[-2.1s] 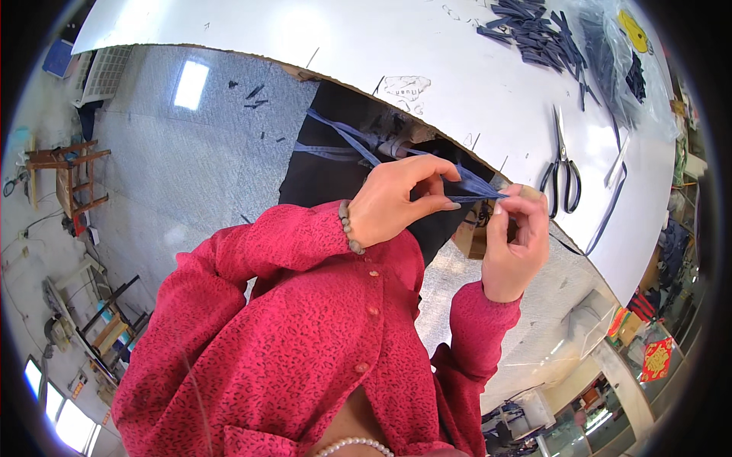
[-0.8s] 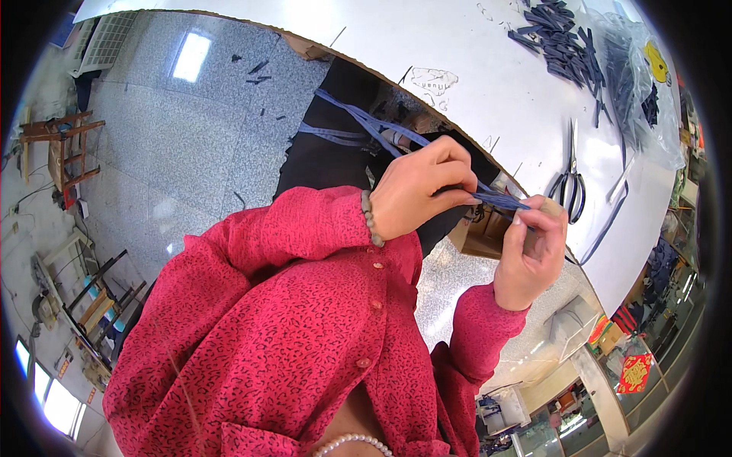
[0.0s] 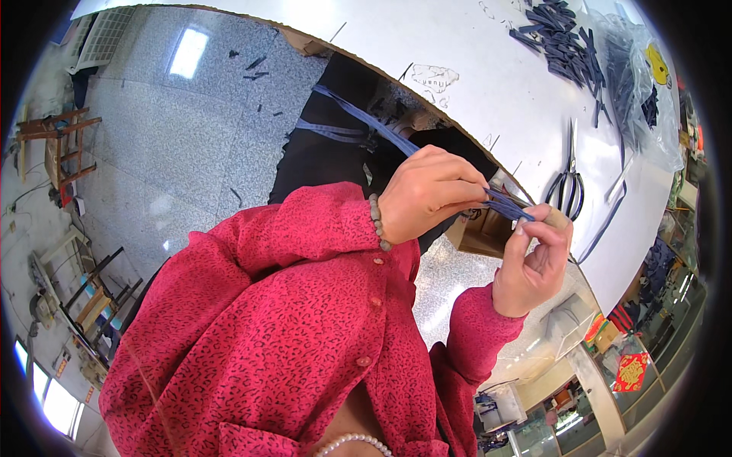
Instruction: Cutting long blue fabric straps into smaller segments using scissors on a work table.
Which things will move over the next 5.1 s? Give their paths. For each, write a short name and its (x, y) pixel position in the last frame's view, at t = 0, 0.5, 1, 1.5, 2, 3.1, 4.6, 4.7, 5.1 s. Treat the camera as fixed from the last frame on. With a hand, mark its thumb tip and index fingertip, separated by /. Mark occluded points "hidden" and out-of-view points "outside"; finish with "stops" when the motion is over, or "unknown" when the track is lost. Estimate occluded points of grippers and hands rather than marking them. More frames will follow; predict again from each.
black-handled scissors: (570, 174) (570, 174) (570, 174) (570, 174) (570, 174) (539, 210) (454, 211) (455, 212) (462, 206)
bunch of long blue fabric straps: (499, 202) (492, 193) (481, 173) (491, 158) (491, 154) (489, 147) stops
left hand: (473, 206)/(482, 195) (465, 186)/(477, 175) (462, 161)/(465, 157) (478, 145)/(472, 143) (481, 140)/(476, 133) (476, 133)/(470, 129) (475, 133)/(466, 130) (475, 133)/(466, 130) (477, 136)/(471, 134)
right hand: (519, 230)/(527, 225) (518, 214)/(533, 213) (503, 194)/(515, 196) (510, 180)/(517, 180) (515, 183)/(531, 176) (519, 216)/(539, 207) (428, 224)/(440, 209) (429, 225)/(441, 209) (440, 217)/(445, 203)

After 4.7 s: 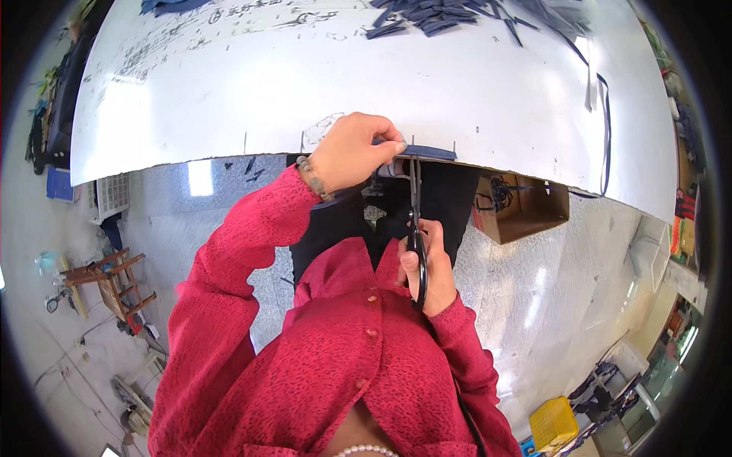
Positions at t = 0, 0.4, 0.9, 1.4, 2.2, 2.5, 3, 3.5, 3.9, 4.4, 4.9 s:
black-handled scissors: (416, 227) (418, 219) (418, 211) (425, 206) (470, 178) (476, 171) (490, 175) (434, 217) (434, 216) (449, 197) (441, 228)
bunch of long blue fabric straps: (419, 151) (420, 150) (419, 151) (400, 145) (411, 188) (416, 176) (423, 154) stops
short blue fabric segments: hidden hidden hidden (435, 124) (435, 124) (435, 124) (435, 124) (435, 124) (435, 124) (430, 116) (429, 52)
left hand: (396, 147)/(392, 148) (399, 148)/(397, 149) (401, 148)/(398, 148) (399, 147)/(396, 147) (392, 190)/(395, 189) (395, 174)/(397, 178) (405, 155)/(402, 156) (403, 153)/(398, 154) (400, 150)/(392, 151) stops
right hand: (395, 251)/(413, 229) (398, 241)/(414, 221) (398, 223)/(415, 214) (409, 219)/(426, 214) (436, 194)/(464, 170) (444, 180)/(471, 160) (467, 176)/(488, 166) (425, 225)/(424, 215) (426, 223)/(422, 217) (472, 182)/(428, 199) (440, 242)/(431, 235)

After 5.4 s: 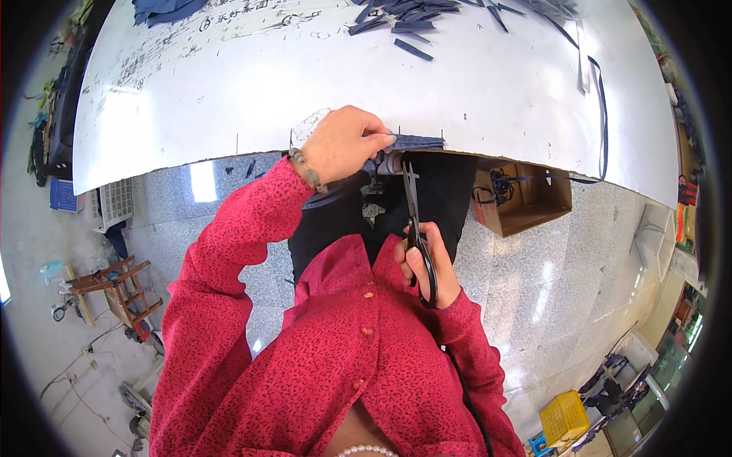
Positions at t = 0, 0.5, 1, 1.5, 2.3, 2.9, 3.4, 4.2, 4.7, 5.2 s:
black-handled scissors: (415, 231) (414, 222) (413, 217) (413, 202) (446, 161) (445, 152) (440, 149) (438, 153) (431, 149) (430, 155)
bunch of long blue fabric straps: (408, 143) (409, 142) (411, 143) (412, 144) (388, 156) (400, 171) (395, 174) (376, 184) (388, 181) (390, 183)
left hand: (387, 141)/(379, 146) (390, 141)/(385, 147) (391, 141)/(386, 147) (393, 142)/(386, 149) (382, 156)/(383, 165) (390, 178)/(394, 180) (386, 170)/(395, 181) (359, 148)/(371, 144) (378, 186)/(385, 166) (380, 187)/(384, 178)
right hand: (405, 250)/(408, 233) (406, 238)/(404, 226) (401, 227)/(404, 218) (396, 207)/(405, 210) (417, 181)/(432, 159) (408, 181)/(431, 149) (403, 181)/(425, 149) (405, 185)/(425, 150) (395, 184)/(415, 148) (396, 191)/(418, 153)

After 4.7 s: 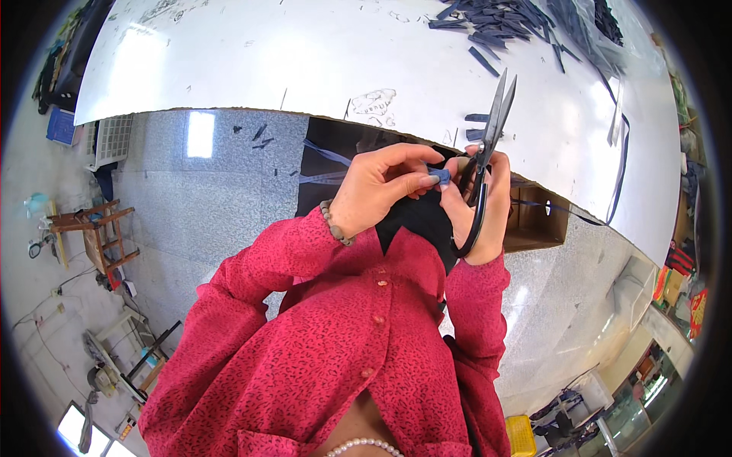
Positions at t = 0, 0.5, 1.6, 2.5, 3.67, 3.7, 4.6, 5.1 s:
black-handled scissors: (485, 158) (483, 163) (518, 173) (515, 194) (471, 208) (473, 211) (447, 200) (451, 196)
bunch of long blue fabric straps: (437, 176) (438, 179) (452, 176) (460, 150) (458, 145) (457, 145) (458, 147) (443, 140)
left hand: (427, 179)/(437, 161) (427, 180)/(432, 173) (432, 180)/(432, 180) (442, 146)/(436, 148) (439, 140)/(434, 142) (440, 139)/(435, 142) stops
right hand: (444, 181)/(469, 152) (444, 188)/(471, 158) (477, 180)/(506, 162) (488, 192)/(505, 184) (457, 212)/(457, 202) (458, 218)/(459, 204) (436, 199)/(434, 201) (434, 194)/(439, 201)

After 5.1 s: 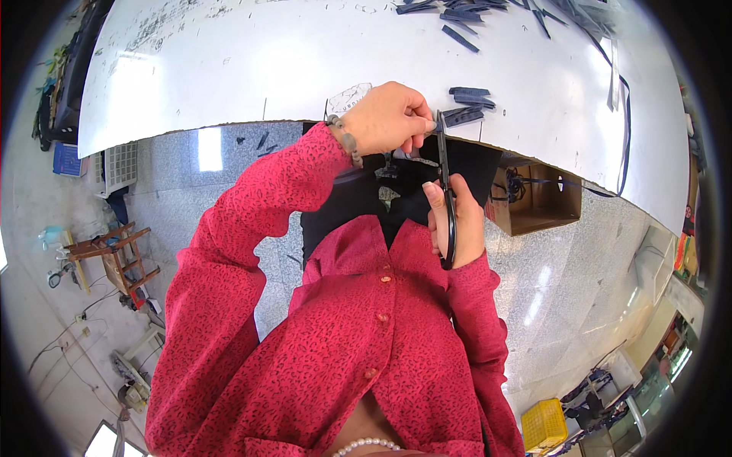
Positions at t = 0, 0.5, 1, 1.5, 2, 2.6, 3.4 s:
black-handled scissors: (445, 185) (526, 184) (521, 157) (526, 158) (534, 158) (525, 168) (513, 157)
bunch of long blue fabric straps: (429, 128) (425, 104) (470, 160) (459, 160) (453, 172) (456, 188) (441, 164)
short blue fabric segments: (470, 101) (465, 47) (469, 27) stops
left hand: (429, 124)/(426, 130) (455, 52)/(453, 55) (462, 159)/(463, 158) (435, 161)/(441, 158) (422, 181)/(437, 168) (435, 195)/(438, 184) (409, 160)/(416, 159)
right hand: (427, 185)/(435, 191) (515, 195)/(505, 178) (475, 166)/(506, 143) (483, 165)/(509, 143) (487, 172)/(517, 139) (475, 190)/(505, 157) (470, 169)/(499, 147)

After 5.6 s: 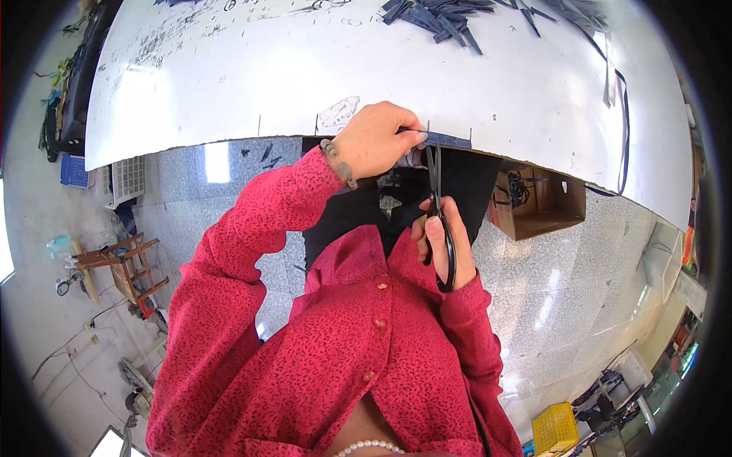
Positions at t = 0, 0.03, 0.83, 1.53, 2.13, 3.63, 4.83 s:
black-handled scissors: (437, 210) (437, 209) (436, 189) (478, 168) (487, 168) (449, 165) (470, 150)
bunch of long blue fabric straps: (439, 139) (439, 139) (418, 139) (419, 177) (429, 181) (394, 154) (415, 167)
left hand: (420, 138)/(415, 139) (420, 138)/(415, 139) (420, 130)/(414, 131) (419, 182)/(414, 172) (422, 175)/(427, 172) (388, 144)/(400, 141) (403, 164)/(410, 160)
right hand: (426, 217)/(424, 210) (425, 214)/(424, 208) (417, 188)/(424, 200) (434, 189)/(456, 162) (442, 186)/(470, 158) (407, 184)/(431, 155) (429, 172)/(452, 143)

